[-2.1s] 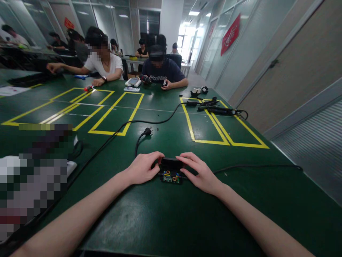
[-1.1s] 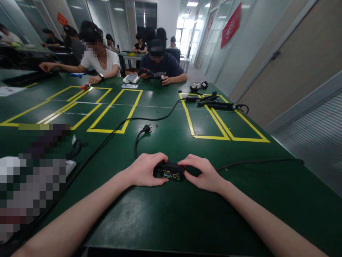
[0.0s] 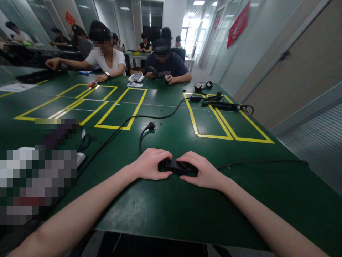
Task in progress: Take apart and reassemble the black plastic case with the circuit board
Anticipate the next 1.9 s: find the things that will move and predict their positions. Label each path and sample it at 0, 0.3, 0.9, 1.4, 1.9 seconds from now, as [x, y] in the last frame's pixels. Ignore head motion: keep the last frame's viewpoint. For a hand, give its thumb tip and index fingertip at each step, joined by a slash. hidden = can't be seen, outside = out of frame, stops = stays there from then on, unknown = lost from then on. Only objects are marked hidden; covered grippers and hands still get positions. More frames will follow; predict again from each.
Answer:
left hand: [169, 172]/[170, 162] [169, 171]/[171, 159] [167, 165]/[168, 160] [168, 167]/[164, 164] [170, 167]/[174, 159]
right hand: [181, 174]/[176, 163] [179, 171]/[173, 159] [176, 169]/[173, 160] [172, 169]/[177, 164] [171, 170]/[179, 166]

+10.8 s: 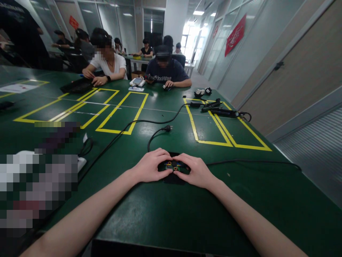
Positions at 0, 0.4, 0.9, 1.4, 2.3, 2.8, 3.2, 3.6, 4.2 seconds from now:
circuit board with power cord: [173, 166] [172, 165] [172, 164] [174, 176] [172, 172] stops
left hand: [170, 168]/[173, 163] [163, 156]/[158, 161] [165, 151]/[154, 162] [167, 157]/[154, 168] [167, 157]/[154, 165] [165, 158]/[154, 165] [165, 157]/[157, 166] [165, 160]/[158, 168] [165, 161]/[158, 169]
right hand: [175, 170]/[171, 161] [176, 166]/[173, 158] [184, 155]/[189, 165] [183, 160]/[190, 172] [183, 159]/[189, 169] [183, 162]/[190, 171] [185, 165]/[184, 171] [185, 165]/[186, 172] [186, 168]/[187, 173]

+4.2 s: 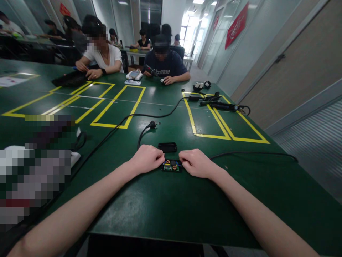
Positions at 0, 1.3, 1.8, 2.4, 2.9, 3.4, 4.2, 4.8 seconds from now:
black plastic case lid: [168, 147] [170, 150] [172, 153] [171, 160] [171, 162] [170, 160] [171, 157] [170, 156]
black plastic case base: [172, 169] [172, 169] [172, 169] [170, 166] [171, 168] [170, 165] [170, 163] [169, 162]
left hand: [162, 155]/[155, 163] [164, 153]/[162, 155] [162, 156]/[167, 151] [167, 167]/[167, 160] [167, 169]/[165, 161] [168, 165]/[166, 161] [170, 164]/[171, 155] [169, 162]/[171, 153]
right hand: [184, 162]/[184, 167] [178, 153]/[175, 147] [178, 155]/[175, 155] [175, 168]/[175, 165] [175, 170]/[176, 165] [172, 166]/[173, 162] [172, 164]/[172, 157] [171, 162]/[172, 157]

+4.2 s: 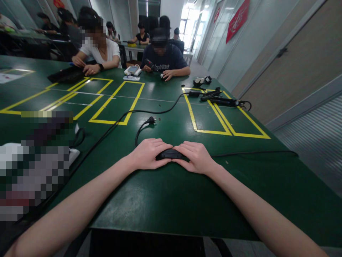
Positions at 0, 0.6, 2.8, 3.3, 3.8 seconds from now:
black plastic case lid: [172, 153] [170, 152] hidden [250, 132] [249, 134]
black plastic case base: [172, 158] [170, 157] hidden [244, 140] [245, 141]

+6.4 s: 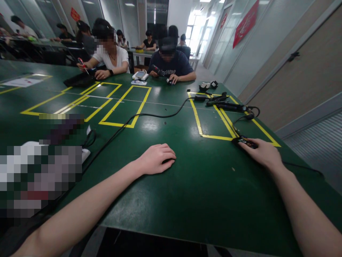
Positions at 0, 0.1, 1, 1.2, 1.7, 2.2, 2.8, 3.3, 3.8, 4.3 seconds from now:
black plastic case base: hidden [235, 145] [180, 175] stops
circuit board with power cord: hidden [238, 143] [179, 168] [180, 168] [179, 165] [180, 164] [177, 162] [178, 168] stops
left hand: [174, 161]/[175, 162] [174, 161]/[175, 162] [175, 174]/[176, 164] [177, 172]/[177, 164] [176, 172]/[175, 164] [180, 169]/[177, 161] [176, 166]/[173, 159] [175, 170]/[173, 164] stops

